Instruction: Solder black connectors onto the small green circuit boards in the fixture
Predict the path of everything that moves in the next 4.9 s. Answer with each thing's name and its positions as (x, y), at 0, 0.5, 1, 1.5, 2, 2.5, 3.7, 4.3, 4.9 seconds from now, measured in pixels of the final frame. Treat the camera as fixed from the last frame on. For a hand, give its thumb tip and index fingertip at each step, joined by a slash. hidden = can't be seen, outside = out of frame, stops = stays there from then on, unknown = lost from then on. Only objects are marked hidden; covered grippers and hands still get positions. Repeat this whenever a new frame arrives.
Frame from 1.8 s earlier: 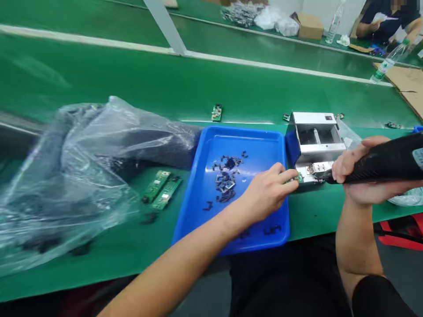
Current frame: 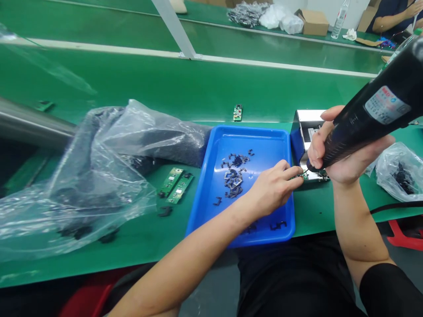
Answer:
black electric screwdriver: (370, 113) (395, 156) (391, 161) (373, 146) (367, 142) (366, 143) (375, 146) stops
small green circuit board: (302, 176) (302, 175) (300, 175) (299, 176) (298, 175) (300, 177) (242, 111) stops
small green circuit board: (238, 113) (238, 113) (238, 113) (238, 113) (238, 113) (238, 113) (261, 116) (259, 98) hidden
small black plastic connector: hidden hidden hidden hidden hidden hidden (269, 199) (270, 198) (298, 190)
left hand: (294, 182)/(299, 185) (291, 182)/(298, 183) (291, 182)/(298, 183) (293, 182)/(298, 184) (292, 183)/(298, 184) (293, 183)/(297, 186) (254, 119)/(269, 113) (266, 105)/(262, 98) (296, 197)/(288, 181)
right hand: (416, 135)/(327, 118) outside/(407, 123) outside/(363, 137) unknown

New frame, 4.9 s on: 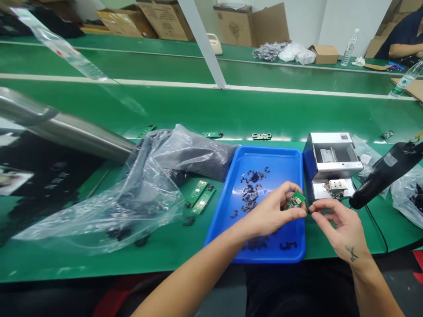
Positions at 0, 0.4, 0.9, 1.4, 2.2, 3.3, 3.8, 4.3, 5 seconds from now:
black electric screwdriver: (386, 173) (386, 173) (386, 173) (386, 173) (386, 173) (413, 187) (413, 182) (401, 183) (381, 146)
small green circuit board: (295, 202) (304, 203) (304, 195) (310, 199) (316, 193) (330, 189) (325, 193) (322, 193) (320, 195)
small black plastic connector: (311, 209) (316, 204) (322, 203) (318, 202) (318, 198) hidden hidden hidden hidden
left hand: (309, 215)/(302, 198) (317, 213)/(311, 201) (308, 207)/(309, 195) (304, 204)/(306, 206) (308, 201)/(315, 205) (300, 197)/(314, 198) (299, 197)/(315, 199) (299, 198)/(315, 199) (305, 200)/(316, 200)
right hand: (313, 214)/(309, 210) (319, 213)/(314, 209) (324, 204)/(322, 206) (322, 207)/(320, 210) (323, 204)/(320, 204) (422, 208)/(375, 182) outside/(399, 153) outside/(362, 160) outside/(342, 120)

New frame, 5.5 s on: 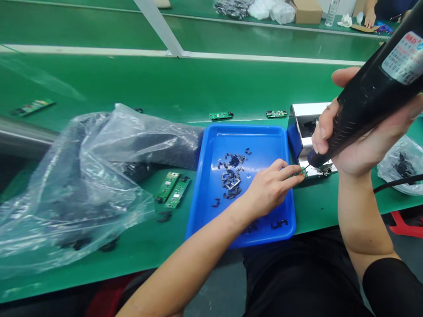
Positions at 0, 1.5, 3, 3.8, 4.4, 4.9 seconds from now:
black electric screwdriver: (373, 95) (399, 152) (360, 135) hidden (360, 161) (368, 136)
small green circuit board: (301, 173) (300, 172) (296, 174) (297, 176) (252, 108) hidden
left hand: (292, 180)/(303, 178) (287, 179)/(302, 178) (293, 180)/(303, 179) (295, 182)/(305, 180) (255, 106)/(251, 105) (260, 112)/(257, 104)

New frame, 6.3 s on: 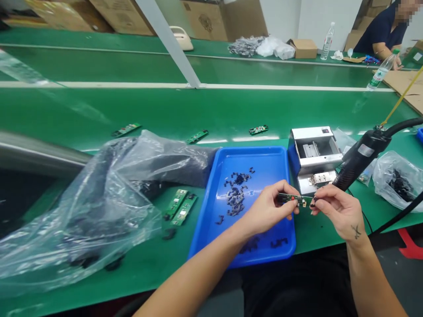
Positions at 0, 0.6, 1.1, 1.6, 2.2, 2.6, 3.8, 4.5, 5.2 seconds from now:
black electric screwdriver: (360, 158) (360, 158) (360, 158) (360, 158) (360, 158) (360, 158) outside (384, 163) (355, 129)
small green circuit board: (295, 200) (295, 203) (294, 204) (293, 206) (297, 191) (300, 189) (309, 187) (301, 189) (301, 189)
left hand: (305, 204)/(294, 201) (299, 209)/(301, 205) (297, 210)/(300, 208) (301, 212)/(302, 208) (292, 196)/(303, 199) (286, 199)/(300, 198) (278, 197)/(299, 195) (282, 197)/(301, 193) (285, 197)/(301, 194)
right hand: (316, 203)/(313, 199) (315, 206)/(311, 208) (315, 207)/(310, 207) (314, 203)/(309, 206) (309, 197)/(304, 195) (306, 197)/(300, 198) outside/(375, 119) (399, 190)/(342, 143) (384, 147)/(321, 113)

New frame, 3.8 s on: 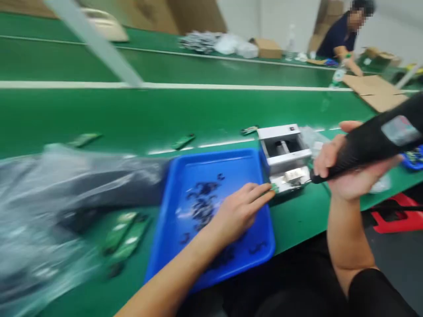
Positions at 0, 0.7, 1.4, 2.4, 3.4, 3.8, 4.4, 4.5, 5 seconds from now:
black electric screwdriver: (375, 139) (330, 156) (300, 126) (295, 126) (318, 167) (299, 152) (290, 152) (285, 151) (307, 155)
left hand: (245, 205)/(268, 198) (249, 204)/(270, 196) (253, 203)/(271, 197) (255, 203)/(271, 197) stops
right hand: (410, 155)/(321, 116) (341, 177)/(297, 141) (321, 141)/(272, 113) (319, 142)/(263, 129) (369, 166)/(302, 143) (354, 142)/(279, 127) (319, 150)/(265, 145) (315, 161)/(258, 152) (352, 150)/(287, 134)

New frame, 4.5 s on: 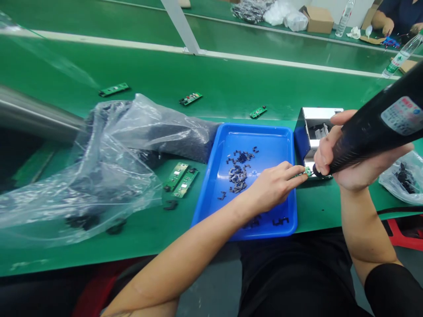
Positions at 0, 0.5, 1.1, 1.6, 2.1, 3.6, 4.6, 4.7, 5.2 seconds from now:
black electric screwdriver: (377, 125) (390, 136) (377, 161) (380, 142) stops
small green circuit board: (307, 172) (307, 174) (240, 101) (270, 106) stops
small green circuit board: (258, 112) (258, 112) (258, 112) (269, 106) (270, 80) (284, 191) (297, 190) (301, 194) (310, 186)
small black plastic connector: hidden hidden hidden hidden (257, 205) (307, 191) (307, 188) (313, 192) (321, 187)
left hand: (291, 181)/(306, 178) (291, 181)/(305, 179) (250, 111)/(243, 109) (274, 118)/(270, 112) (272, 107)/(269, 110) (299, 193)/(293, 197) (313, 198)/(304, 198) (312, 201)/(308, 198) (310, 187)/(315, 190)
right hand: outside/(334, 123) outside/(366, 110) (369, 174)/(362, 160) (264, 210)/(256, 205) (263, 211)/(256, 209) (306, 189)/(297, 182) (310, 197)/(300, 185) (316, 194)/(306, 185) (323, 189)/(322, 191)

